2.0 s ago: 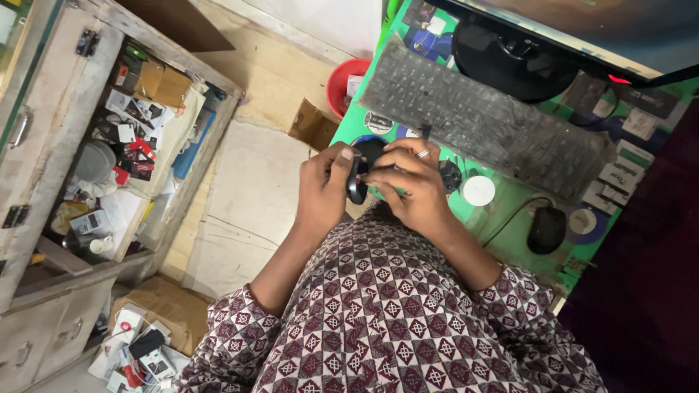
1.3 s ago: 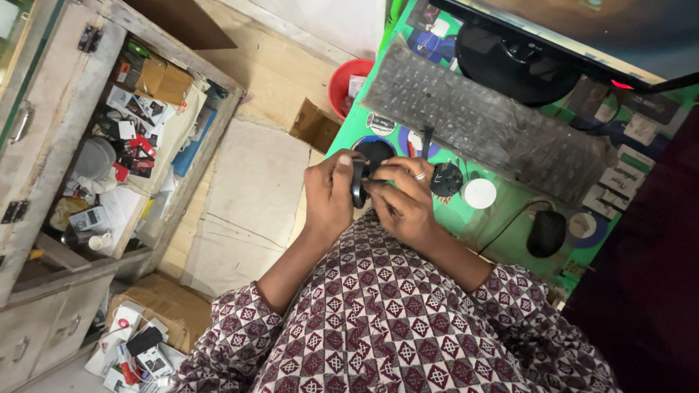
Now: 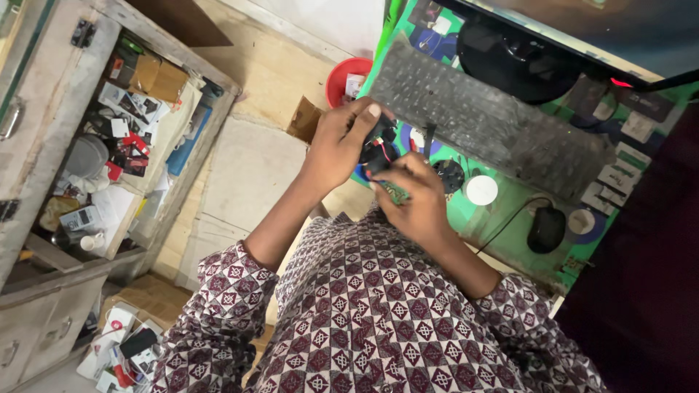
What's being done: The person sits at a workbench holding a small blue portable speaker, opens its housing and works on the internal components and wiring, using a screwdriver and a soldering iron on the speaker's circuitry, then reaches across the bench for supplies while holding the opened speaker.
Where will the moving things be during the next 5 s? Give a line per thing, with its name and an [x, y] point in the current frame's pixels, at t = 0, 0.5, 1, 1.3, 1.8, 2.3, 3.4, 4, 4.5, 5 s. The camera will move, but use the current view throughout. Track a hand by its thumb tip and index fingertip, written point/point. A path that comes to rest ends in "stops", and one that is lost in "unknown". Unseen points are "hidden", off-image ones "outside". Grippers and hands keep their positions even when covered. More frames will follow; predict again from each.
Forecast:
black round speaker top with wiring: [377, 142] [372, 155] [366, 162] [363, 163] [362, 164] [365, 165] [365, 166] [365, 166] [368, 166] [378, 170]
left hand: [375, 105]/[386, 119] [363, 130]/[375, 132] [354, 143]/[366, 138] [351, 142]/[364, 137] [351, 145]/[362, 137] [364, 141]/[366, 145] [367, 133]/[356, 149] [365, 133]/[356, 148] [368, 134]/[356, 149] [395, 146]/[360, 157]
right hand: [374, 186]/[375, 175] [386, 176]/[391, 167] [383, 172]/[386, 163] [381, 171]/[385, 167] [379, 168]/[380, 165] [376, 175]/[378, 168] [368, 181]/[372, 178] [364, 184]/[369, 181] [364, 184]/[371, 179] [377, 188]/[386, 181]

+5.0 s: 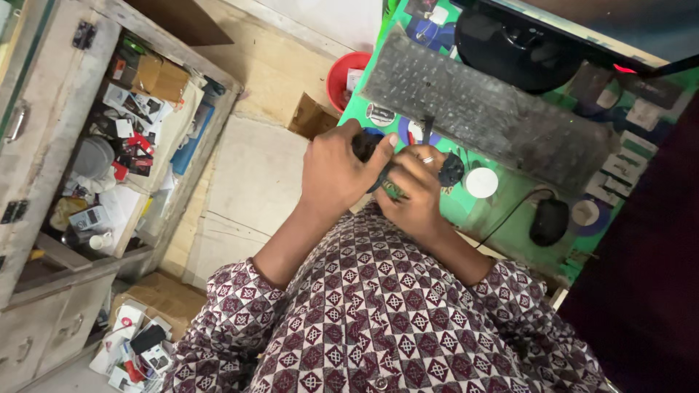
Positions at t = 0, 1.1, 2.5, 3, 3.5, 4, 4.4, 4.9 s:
black round speaker top with wiring: [377, 164] [390, 166] [404, 184] [403, 186] [373, 183] [376, 178] [377, 176] [382, 175]
blue cylindrical speaker housing: [370, 144] [360, 159] [369, 164] [365, 167] [373, 159] [366, 154] [365, 155] [368, 161]
black rubber strap: [427, 130] [427, 130] [427, 130] [427, 130] [427, 130] [426, 141] [431, 104] [378, 106]
left hand: [393, 139]/[358, 151] [383, 183]/[385, 141] [383, 212]/[407, 155] [381, 199]/[406, 156] [352, 201]/[382, 164] [354, 194]/[378, 158] [366, 194]/[374, 156] [372, 189]/[379, 154]
right hand: [377, 182]/[385, 176] [389, 194]/[406, 140] [403, 210]/[410, 156] [394, 218]/[417, 163] [448, 192]/[456, 180] [448, 140]/[455, 147] [443, 143]/[465, 125] [412, 142]/[408, 130]

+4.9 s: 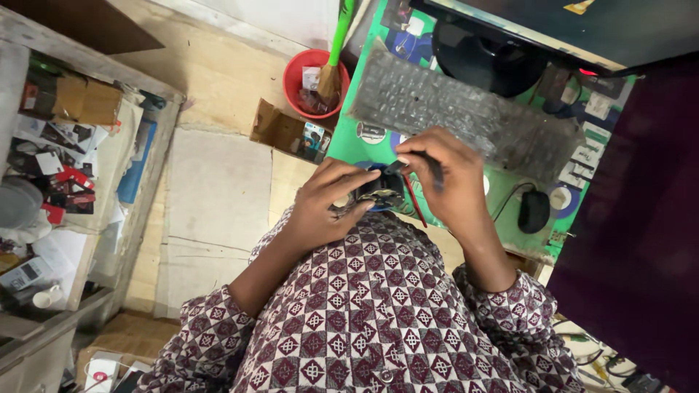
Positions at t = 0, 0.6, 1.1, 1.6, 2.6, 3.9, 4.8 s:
black rubber strap: [417, 159] [391, 141] [397, 147] [395, 163] [400, 157] [399, 148] [389, 146]
left hand: [371, 205]/[376, 172] [376, 189]/[377, 163] [382, 193]/[383, 169] [380, 202]/[384, 175] stops
right hand: [407, 156]/[403, 147] [386, 150]/[384, 114] [412, 134]/[398, 124] [413, 161]/[389, 144] [397, 177]/[394, 163] [397, 173]/[382, 152] [389, 174]/[369, 146]

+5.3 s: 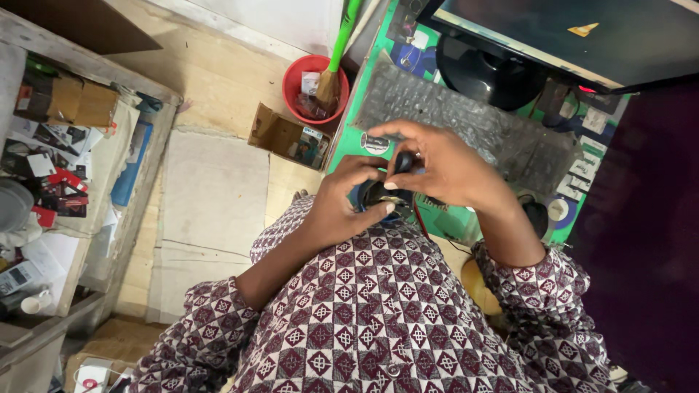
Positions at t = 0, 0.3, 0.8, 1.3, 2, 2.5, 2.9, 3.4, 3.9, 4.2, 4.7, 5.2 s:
left hand: [391, 210]/[384, 181] [389, 206]/[384, 181] [392, 202]/[388, 177] [390, 200]/[385, 178] [391, 199]/[385, 177] [392, 196]/[385, 172] [392, 194]/[385, 169] [388, 197]/[385, 171] [388, 204]/[385, 177] [395, 203]/[388, 181] [396, 208]/[385, 162] [395, 210]/[383, 160]
right hand: [386, 187]/[369, 134] [386, 187]/[369, 142] [394, 180]/[386, 128] [399, 181]/[393, 147] [397, 181]/[388, 148] [397, 167]/[389, 140] [398, 171]/[392, 138] [399, 168]/[399, 144] [399, 178]/[398, 147] [398, 183]/[398, 151] [407, 177]/[410, 172] [412, 180]/[413, 177]

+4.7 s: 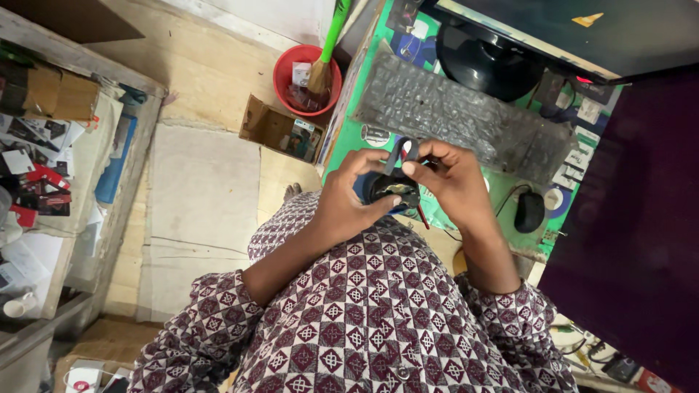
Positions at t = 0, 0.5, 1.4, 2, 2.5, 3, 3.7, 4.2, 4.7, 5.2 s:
black rubber strap: [402, 151] [404, 152] [418, 134] [424, 146] [431, 140] [422, 136] [414, 165] [407, 157] [406, 149] [405, 147]
left hand: [396, 200]/[384, 154] [396, 202]/[383, 153] [387, 171]/[381, 144] [391, 208]/[392, 179] [388, 195]/[391, 167] [388, 196]/[393, 168] [385, 198]/[391, 165] [392, 178]/[393, 168] [391, 172]/[392, 164] [391, 168]/[389, 159]
right hand: [406, 169]/[409, 163] [411, 172]/[412, 169] [414, 155]/[412, 152] [421, 171]/[419, 163] [442, 146]/[440, 146] [424, 149]/[422, 143] [412, 178]/[409, 166] [411, 170]/[407, 157] [406, 164]/[410, 156] [405, 162]/[410, 156]

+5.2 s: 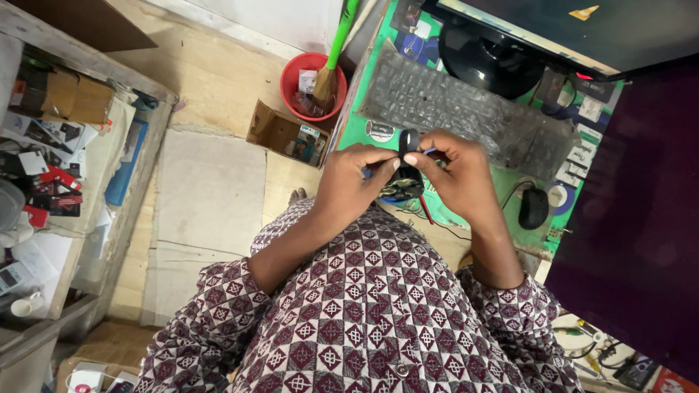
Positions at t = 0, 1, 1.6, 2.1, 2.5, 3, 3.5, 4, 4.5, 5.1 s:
black rubber strap: [408, 143] [406, 147] [414, 157] [415, 164] [416, 158] [420, 164] [416, 162] [414, 164] [414, 160] [422, 161]
right hand: [409, 158]/[414, 153] [406, 160]/[413, 166] [414, 176]/[405, 167] [411, 203]/[414, 177] [410, 193]/[413, 171] [410, 192]/[417, 174] [405, 190]/[412, 172] [405, 192]/[414, 175] [408, 191]/[413, 172] [417, 190]/[423, 164]

